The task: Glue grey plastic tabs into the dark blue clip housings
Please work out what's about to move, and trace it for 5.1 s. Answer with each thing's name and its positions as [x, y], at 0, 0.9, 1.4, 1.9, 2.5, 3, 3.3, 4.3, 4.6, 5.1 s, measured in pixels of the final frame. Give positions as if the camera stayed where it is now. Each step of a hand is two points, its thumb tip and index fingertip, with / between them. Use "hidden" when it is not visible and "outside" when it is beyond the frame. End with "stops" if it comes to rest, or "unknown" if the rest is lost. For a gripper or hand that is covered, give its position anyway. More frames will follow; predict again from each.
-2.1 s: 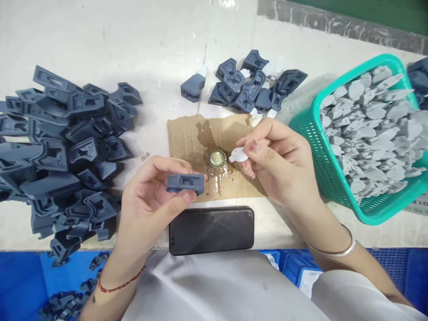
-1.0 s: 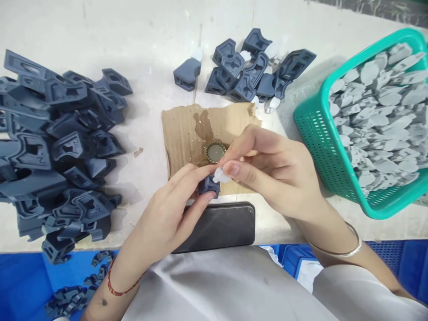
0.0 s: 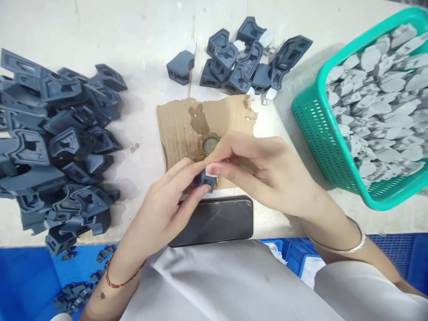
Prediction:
dark blue clip housing: [206, 181] [210, 196] [218, 180] hidden hidden hidden hidden hidden hidden hidden
grey plastic tab: [211, 172] [207, 174] [223, 152] hidden hidden hidden hidden hidden hidden hidden
dark blue clip housing: hidden hidden hidden hidden hidden [101, 154] [162, 172] [191, 194] [191, 181] [183, 177]
grey plastic tab: hidden hidden hidden hidden hidden hidden [347, 89] [220, 173] [234, 147] [215, 144]
left hand: [206, 185]/[217, 175] [211, 195]/[217, 195] [195, 184]/[210, 169] [169, 186]/[186, 174] [82, 151]/[74, 129] [112, 165]/[85, 136] [161, 174]/[172, 164] [224, 180]/[227, 187] [210, 182]/[209, 156] [190, 181]/[191, 169]
right hand: [205, 167]/[214, 179] [199, 198]/[190, 172] [199, 187]/[205, 151] [238, 81]/outside [352, 105]/[336, 96] [328, 96]/[313, 99] [371, 80]/[337, 99] [209, 172]/[215, 168] [225, 153]/[228, 152] [213, 140]/[215, 154]

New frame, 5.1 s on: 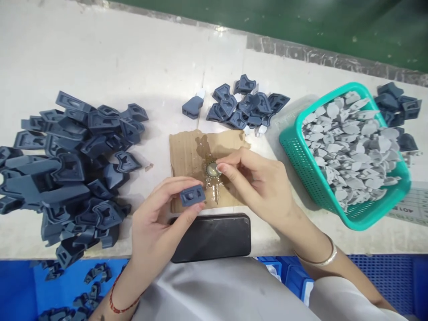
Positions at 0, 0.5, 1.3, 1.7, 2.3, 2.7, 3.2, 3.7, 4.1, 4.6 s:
dark blue clip housing: [193, 195] [190, 196] [193, 195] [196, 197] [196, 200] [198, 198] [191, 207] [222, 142] [248, 109] [248, 109]
grey plastic tab: [219, 169] [209, 172] [223, 184] [215, 188] [209, 190] [210, 188] [205, 197] [242, 145] [248, 126] [248, 126]
dark blue clip housing: [127, 161] [127, 161] [127, 161] [127, 161] [127, 161] [127, 161] [127, 161] [127, 161] [131, 164] [147, 168]
left hand: [198, 199]/[200, 189] [198, 199]/[194, 188] [196, 198]/[201, 193] [200, 200]/[207, 194] [199, 202]/[204, 193] [204, 203]/[204, 187] [201, 204]/[198, 199] [177, 202]/[170, 179] [140, 179]/[133, 154] [147, 178]/[146, 166]
right hand: [219, 166]/[220, 176] [211, 171]/[214, 182] [220, 167]/[226, 186] [211, 174]/[222, 191] [207, 178]/[216, 198] [208, 184]/[214, 195] [202, 199]/[208, 202] [244, 138]/[245, 147] [269, 126]/[274, 101] [314, 142]/[300, 134]

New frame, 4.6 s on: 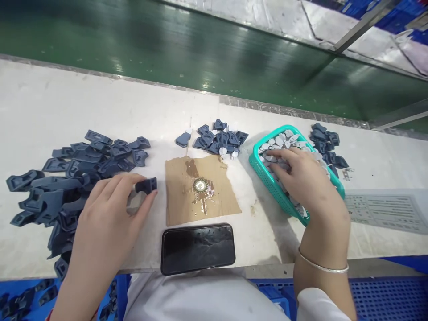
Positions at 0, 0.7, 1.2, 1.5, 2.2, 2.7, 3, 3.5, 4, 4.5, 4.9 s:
dark blue clip housing: [146, 185] [181, 200] [185, 200] [187, 200] [189, 201] [187, 201] [184, 205] stops
grey plastic tab: hidden [268, 160] [215, 179] [213, 179] [205, 185] [212, 182] [207, 191] [201, 196] [199, 196] [200, 205] [198, 202]
left hand: [149, 190]/[148, 182] [187, 201]/[191, 194] [190, 205]/[191, 196] [190, 207]/[189, 194] [192, 206]/[193, 193] [192, 204]/[180, 201] [189, 208]/[186, 197] [189, 213]/[190, 199] [192, 212]/[190, 195] [190, 214]/[191, 203] [189, 210]/[188, 202]
right hand: [272, 163]/[264, 158] [263, 166]/[267, 158] [214, 183]/[209, 172] [210, 184]/[209, 176] [206, 189]/[197, 187] [211, 184]/[212, 178] [205, 193]/[208, 188] [197, 198]/[203, 197] [197, 201]/[202, 198] [203, 204]/[199, 210] [198, 205]/[200, 208]

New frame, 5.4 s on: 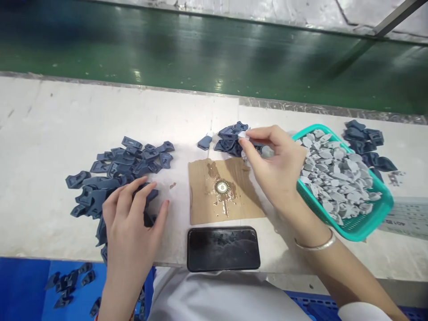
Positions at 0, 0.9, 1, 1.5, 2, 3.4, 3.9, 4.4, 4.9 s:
dark blue clip housing: [229, 132] [215, 129] stops
grey plastic tab: [243, 136] [224, 133] stops
dark blue clip housing: [150, 194] [174, 195] [186, 201] [203, 201] [206, 207] [203, 202] [207, 205] stops
grey plastic tab: hidden hidden hidden [299, 158] [241, 174] [229, 186] [226, 196] [220, 199] [217, 203]
left hand: [164, 200]/[157, 184] [179, 198]/[183, 184] [190, 201]/[197, 195] [201, 198]/[204, 190] [210, 201]/[209, 196] [208, 203]/[204, 194] [213, 209]/[209, 198] [215, 209]/[210, 201] [217, 209]/[211, 202]
right hand: [243, 140]/[243, 142] [288, 163]/[281, 162] [288, 162]/[281, 162] [294, 160]/[290, 150] [239, 172]/[232, 168] [228, 180]/[235, 188] [226, 189]/[233, 197] [220, 197]/[225, 205] [218, 203]/[222, 211]

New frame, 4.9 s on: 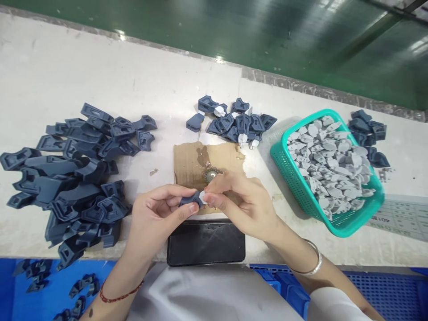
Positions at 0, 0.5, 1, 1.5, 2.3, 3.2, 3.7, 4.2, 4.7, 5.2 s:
dark blue clip housing: [191, 201] [198, 203] [208, 196] [192, 141] [189, 137] stops
grey plastic tab: [203, 197] [210, 192] [219, 185] [202, 135] stops
dark blue clip housing: [146, 123] [146, 123] [146, 123] [146, 123] [161, 137] [188, 197] [191, 201] [194, 197] [197, 198] [198, 198]
grey plastic tab: hidden hidden hidden hidden [308, 149] [210, 181] [219, 176] [225, 176] [218, 189] [214, 190]
left hand: [204, 204]/[196, 195] [202, 206]/[206, 201] [209, 198]/[213, 195] [188, 151]/[190, 132] [164, 141]/[164, 133] [197, 197]/[185, 188] [197, 205]/[193, 189] [199, 199]/[187, 200] [201, 203]/[207, 191] [200, 204]/[208, 193]
right hand: [204, 197]/[209, 208] [207, 183]/[222, 194] [213, 180]/[221, 190] [300, 151]/[291, 140] [309, 146]/[304, 143] [214, 180]/[215, 191] [219, 170]/[223, 179] [226, 168]/[221, 172] [217, 176]/[225, 194] [211, 181]/[220, 200]

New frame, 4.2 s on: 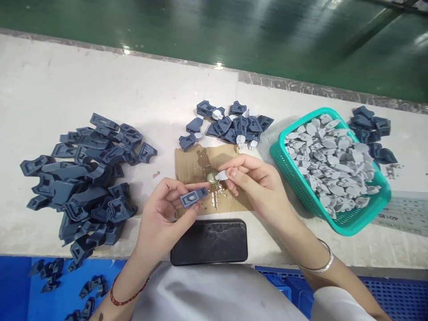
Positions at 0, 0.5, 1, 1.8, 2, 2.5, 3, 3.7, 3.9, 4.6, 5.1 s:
dark blue clip housing: [194, 197] [197, 198] [199, 198] [194, 199] [198, 195] [184, 165] [188, 171] [181, 147] stops
grey plastic tab: [222, 176] [216, 189] [213, 190] [206, 194] [212, 190] [193, 157] [198, 167] [195, 146] stops
dark blue clip housing: [147, 152] [147, 152] [147, 152] [147, 152] [147, 152] [147, 152] [147, 152] [148, 151] [150, 155] [157, 171] [189, 189]
grey plastic tab: hidden hidden hidden hidden hidden hidden hidden [267, 164] [252, 169] [233, 172] [221, 174]
left hand: [199, 200]/[187, 200] [202, 203]/[206, 191] [201, 204]/[207, 193] [200, 204]/[201, 195] [200, 197]/[204, 189] [183, 170]/[189, 153] [183, 178]/[192, 165] [153, 157]/[153, 143] [149, 159]/[157, 156] [161, 173]/[160, 155] [191, 195]/[184, 185]
right hand: [223, 169]/[219, 173] [213, 176]/[224, 194] [210, 181]/[219, 199] [202, 194]/[202, 196] [210, 193]/[208, 193] [291, 147]/[286, 137] [299, 141]/[291, 134] [271, 147]/[270, 163] [253, 153]/[260, 175] [207, 179]/[216, 191] [222, 164]/[224, 173]

